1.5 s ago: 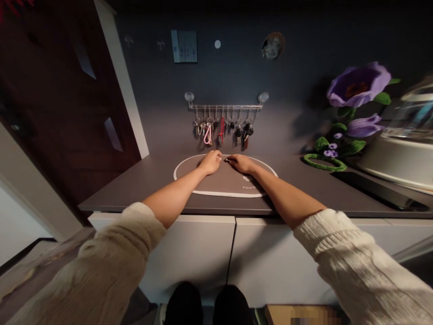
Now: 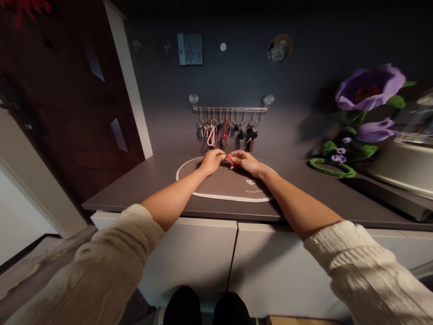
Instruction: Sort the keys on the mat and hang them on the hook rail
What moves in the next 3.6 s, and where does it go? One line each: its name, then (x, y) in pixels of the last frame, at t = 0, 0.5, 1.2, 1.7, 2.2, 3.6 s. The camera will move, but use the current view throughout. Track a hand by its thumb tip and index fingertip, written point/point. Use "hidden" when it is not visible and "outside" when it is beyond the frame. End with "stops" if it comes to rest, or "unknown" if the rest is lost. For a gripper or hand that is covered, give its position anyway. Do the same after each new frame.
small key set with red tag: (230, 161) (225, 163) (234, 160) (256, 142) (265, 129) (265, 127)
left hand: (224, 156)/(227, 157) (224, 154)/(228, 155) (225, 155)/(227, 156) (225, 158)/(228, 161) (227, 159)/(228, 163) (217, 185)/(203, 146)
right hand: (230, 158)/(230, 156) (227, 157)/(228, 157) (235, 151)/(236, 153) (257, 134)/(258, 137) (267, 121)/(267, 121) (247, 182)/(260, 147)

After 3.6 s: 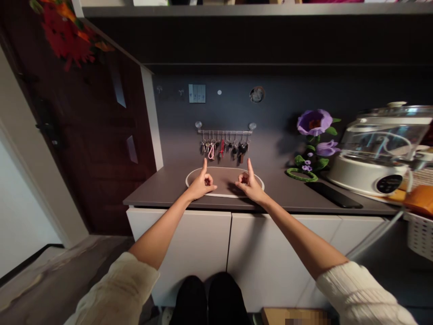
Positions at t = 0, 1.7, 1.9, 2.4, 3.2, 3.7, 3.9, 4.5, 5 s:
keychain with pink loop strap: (211, 152) hidden hidden (214, 143) (206, 164) hidden hidden hidden hidden
keychain with red strap: (223, 148) hidden (221, 144) (220, 142) (217, 176) stops
bunch of metal keys: (202, 147) hidden (206, 139) hidden hidden hidden hidden hidden hidden
black-headed key on ring: (230, 146) (230, 146) (230, 146) (230, 146) (230, 146) (227, 145) (229, 140) (227, 167) hidden
keys with black fob: (235, 151) (232, 146) (235, 139) (234, 142) (234, 173) (228, 173) stops
dark keys with brown strap: (242, 152) (236, 146) (239, 139) (239, 144) (242, 166) (237, 171) stops
right hand: (237, 184)/(245, 160) (237, 138)/(243, 141) (242, 132)/(248, 136) (234, 135)/(239, 134) (226, 167)/(226, 162) (225, 146)/(225, 147) (229, 139)/(228, 140) (228, 172)/(227, 171) (240, 157)/(243, 174)

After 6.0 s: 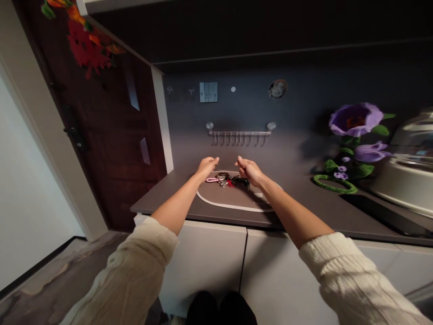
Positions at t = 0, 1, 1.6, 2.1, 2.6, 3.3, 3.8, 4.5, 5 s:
left hand: (220, 157)/(216, 164) (225, 177)/(224, 177) (221, 171)/(222, 173) (218, 165)/(221, 166) (220, 163)/(223, 164) (225, 167)/(227, 167) (231, 175)/(228, 170) (226, 169)/(228, 167) (225, 167)/(227, 167)
right hand: (239, 156)/(237, 165) (233, 173)/(231, 174) (232, 173)/(230, 174) (231, 168)/(229, 172) (229, 164)/(225, 172) (232, 165)/(232, 167) (234, 163)/(234, 164) (229, 166)/(227, 166) (228, 164)/(228, 163)

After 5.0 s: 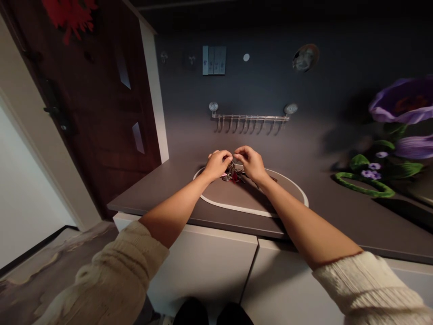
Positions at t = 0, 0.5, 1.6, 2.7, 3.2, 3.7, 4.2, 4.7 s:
bunch of metal keys: (232, 166) (229, 160) (220, 133) (219, 136) stops
left hand: (231, 158)/(233, 158) (226, 152)/(227, 153) (207, 148)/(211, 150) (205, 150)/(211, 151) (207, 151)/(211, 153) (221, 159)/(223, 161) (229, 173)/(227, 176) (226, 175)/(226, 176)
right hand: (236, 155)/(235, 153) (232, 155)/(234, 157) (222, 127)/(222, 129) (219, 130)/(220, 132) (221, 134)/(223, 135) (232, 151)/(233, 151) (235, 173)/(234, 175) (235, 173)/(233, 174)

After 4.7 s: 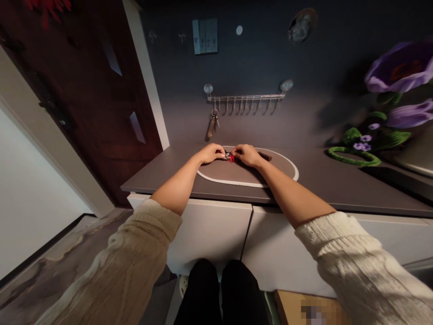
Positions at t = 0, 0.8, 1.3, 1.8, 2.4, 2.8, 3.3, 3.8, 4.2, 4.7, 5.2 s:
ring of silver keys: hidden (227, 151) (229, 151) (230, 152) (229, 148) (228, 144) (223, 118) (219, 119) stops
left hand: (225, 156)/(225, 157) (226, 147)/(225, 148) (230, 145)/(228, 146) (232, 147)/(229, 146) (230, 142)/(227, 144) (229, 139)/(226, 139) (216, 137)/(218, 139) (215, 139)/(217, 140) (215, 139)/(217, 141) (222, 144)/(224, 146) (224, 157)/(224, 152)
right hand: (234, 154)/(231, 155) (228, 149)/(229, 150) (231, 145)/(230, 147) (233, 142)/(232, 144) (231, 145)/(231, 145) (229, 138)/(231, 139) (226, 112)/(227, 113) (223, 110)/(222, 110) (225, 114)/(224, 114) (233, 125)/(232, 126) (235, 148)/(234, 147)

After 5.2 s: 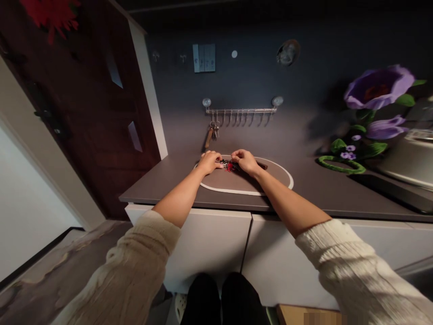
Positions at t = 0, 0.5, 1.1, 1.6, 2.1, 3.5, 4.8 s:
keychain with pink loop strap: (222, 165) (221, 164) (221, 160) (222, 155) (222, 152) (223, 164) (220, 131)
left hand: (222, 166)/(222, 161) (221, 165)/(220, 166) (219, 156)/(218, 158) (218, 149)/(218, 150) (219, 144)/(218, 146) (229, 149)/(229, 152) (213, 145)/(216, 150)
right hand: (232, 157)/(232, 157) (234, 158)/(233, 158) (234, 157)/(233, 157) (232, 156)/(231, 156) (227, 152)/(227, 152) (231, 146)/(231, 149) (229, 123)/(230, 125)

